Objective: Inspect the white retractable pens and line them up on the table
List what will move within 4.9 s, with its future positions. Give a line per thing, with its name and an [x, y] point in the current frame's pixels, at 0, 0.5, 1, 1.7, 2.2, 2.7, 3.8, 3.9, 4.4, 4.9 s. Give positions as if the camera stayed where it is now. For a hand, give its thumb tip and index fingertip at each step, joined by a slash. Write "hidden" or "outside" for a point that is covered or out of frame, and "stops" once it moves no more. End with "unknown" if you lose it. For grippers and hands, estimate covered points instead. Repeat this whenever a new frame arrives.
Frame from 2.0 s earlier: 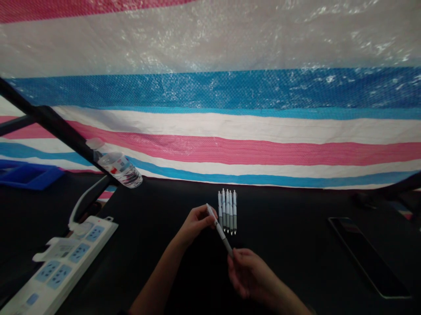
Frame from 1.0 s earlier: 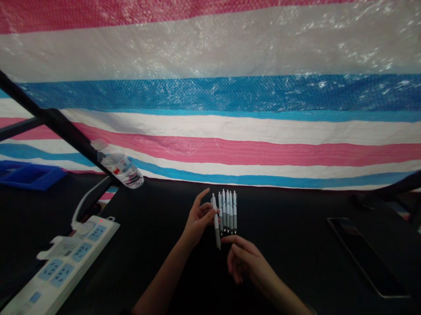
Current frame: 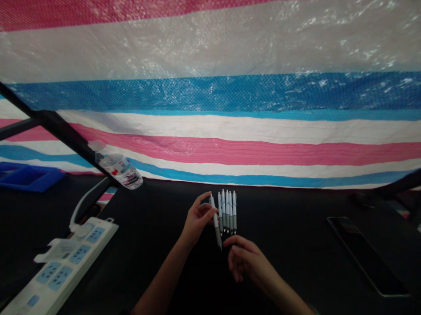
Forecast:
white retractable pen with grey grip: [216, 222] [214, 220] [210, 213] [215, 213] [221, 214] [227, 214] [231, 213] stops
white retractable pen with grey grip: [220, 213] [220, 213] [220, 213] [220, 213] [220, 213] [220, 213] [235, 214] [235, 214] stops
white retractable pen with grey grip: [224, 212] [224, 212] [224, 212] [224, 212] [224, 212] [224, 212] [239, 212] [238, 212] [241, 213] [242, 212]
white retractable pen with grey grip: [228, 212] [228, 212] [228, 212] [228, 212] [228, 212] [228, 212] [242, 213] [243, 213] stops
white retractable pen with grey grip: [231, 213] [231, 213] [231, 213] [231, 213] [231, 213] [231, 213] [246, 214] [246, 214] stops
white retractable pen with grey grip: [235, 213] [235, 213] [235, 213] [235, 213] [235, 213] [235, 213] [250, 214] [249, 214] [252, 215] [253, 213]
left hand: [217, 210]/[211, 195] [215, 209]/[209, 195] [212, 207]/[204, 190] [206, 214]/[213, 205] [210, 220]/[220, 218] [215, 225]/[228, 221] [240, 238]/[245, 223] [241, 237]/[246, 224] [243, 236]/[248, 227] [234, 227]/[242, 221]
right hand: [231, 244]/[224, 246] [229, 248]/[224, 250] [229, 247]/[224, 251] [249, 227]/[244, 222] [253, 224]/[248, 219] [256, 224]/[251, 216] [253, 235]/[247, 218] [254, 235]/[247, 218] [252, 236]/[248, 218] [257, 224]/[253, 215]

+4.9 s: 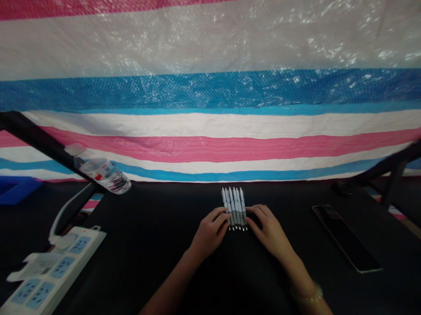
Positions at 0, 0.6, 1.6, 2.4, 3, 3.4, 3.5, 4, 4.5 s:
white retractable pen with grey grip: [226, 210] [225, 209] [222, 212] [219, 222] stops
left hand: [227, 223]/[234, 217] [220, 223]/[233, 213] [224, 226]/[232, 225] [220, 214]/[220, 210] [218, 211]/[218, 207] stops
right hand: [248, 219]/[244, 210] [257, 213]/[251, 209] [226, 234]/[225, 238] [223, 244]/[223, 258] [223, 238]/[218, 251] [224, 237]/[219, 247] stops

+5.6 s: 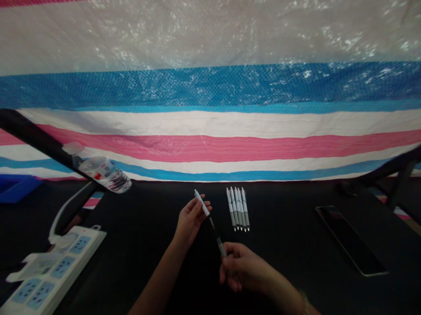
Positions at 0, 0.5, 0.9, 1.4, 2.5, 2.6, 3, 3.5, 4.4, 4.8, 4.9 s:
white retractable pen with grey grip: [210, 219] [220, 225] [219, 224] [220, 226] [218, 222] [218, 221] [218, 222] [217, 224] [217, 224] [217, 221] [217, 218]
left hand: [203, 202]/[203, 197] [220, 214]/[220, 211] [218, 213]/[218, 212] [219, 216]/[219, 214] [215, 211]/[215, 208] [215, 211]/[215, 208] [217, 213]/[216, 210] [217, 213]/[212, 196] [215, 211]/[211, 196] [216, 208]/[211, 195] [217, 206]/[211, 193]
right hand: [221, 262]/[222, 258] [224, 251]/[227, 250] [224, 249]/[228, 250] [226, 241]/[224, 250] [226, 238]/[225, 247] [228, 235]/[224, 249] [225, 239]/[224, 253] [224, 239]/[221, 251] [225, 248]/[219, 251] [225, 251]/[220, 254] [226, 251]/[220, 254]

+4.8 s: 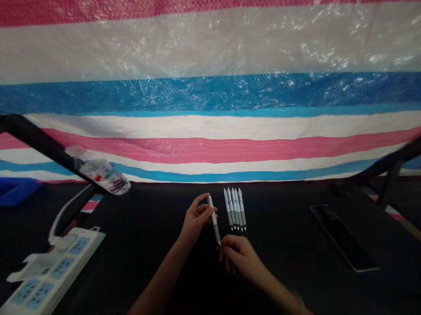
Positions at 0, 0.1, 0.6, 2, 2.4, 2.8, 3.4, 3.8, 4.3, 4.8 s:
white retractable pen with grey grip: [214, 220] [214, 217] [218, 211] stops
white retractable pen with grey grip: [228, 210] [228, 210] [228, 210] [229, 212] [240, 213] [215, 218] [217, 223] [217, 223] [220, 225] [216, 223]
left hand: [213, 208]/[209, 195] [214, 206]/[209, 193] [219, 202]/[217, 189] [219, 223]/[226, 217] [215, 213]/[214, 205] [210, 209]/[210, 207] [216, 215]/[216, 212] [217, 215]/[217, 212] [220, 217]/[219, 215] [215, 212]/[216, 207]
right hand: [222, 249]/[217, 253] [223, 250]/[217, 253] [234, 237]/[225, 235] [237, 235]/[227, 233] [258, 235]/[263, 239] [226, 243]/[232, 242] [223, 242]/[217, 253] [225, 239]/[214, 248] [223, 241]/[222, 254] [222, 236]/[217, 246]

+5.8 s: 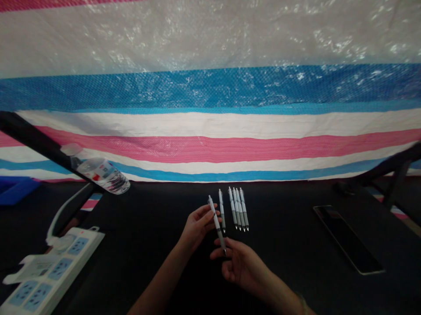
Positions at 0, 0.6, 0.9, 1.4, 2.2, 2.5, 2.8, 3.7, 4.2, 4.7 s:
white retractable pen with grey grip: [218, 225] [210, 222] [207, 219] [217, 226] [217, 225] [217, 225] [216, 225] [217, 225] [216, 223] [214, 223]
left hand: [216, 212]/[216, 206] [205, 205]/[205, 199] [200, 202]/[199, 197] [217, 215]/[215, 214] [215, 215]/[216, 211] [216, 215]/[216, 211] [214, 214]/[214, 210] [215, 215]/[215, 212] [215, 213]/[210, 196] [212, 212]/[207, 197]
right hand: [224, 238]/[218, 246] [218, 255]/[224, 255] [217, 258]/[225, 256] [219, 252]/[225, 253] [222, 242]/[220, 252] [219, 247]/[223, 252] [223, 239]/[219, 248] [225, 241]/[224, 255] [227, 234]/[219, 248] [226, 233]/[221, 247]

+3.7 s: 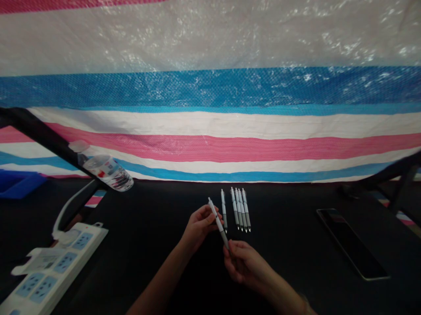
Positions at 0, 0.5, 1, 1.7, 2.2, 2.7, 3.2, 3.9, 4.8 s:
white retractable pen with grey grip: [220, 225] [218, 223] [217, 223] [218, 223] [214, 215] [220, 210] stops
white retractable pen with grey grip: [235, 209] [235, 209] [235, 209] [235, 209] [235, 209] [235, 209] [235, 209] [235, 210] [237, 221]
left hand: [218, 215]/[217, 211] [217, 212]/[212, 196] [215, 211]/[210, 197] [216, 211]/[210, 198] [214, 203]/[208, 191] [221, 201]/[216, 188] [218, 217]/[213, 208] stops
right hand: [227, 241]/[226, 255] [229, 233]/[221, 248] [229, 233]/[223, 247] [226, 240]/[222, 248] [230, 239]/[227, 242] [235, 235]/[230, 238] [240, 235]/[229, 228] [234, 235]/[228, 231] [252, 226]/[258, 231]

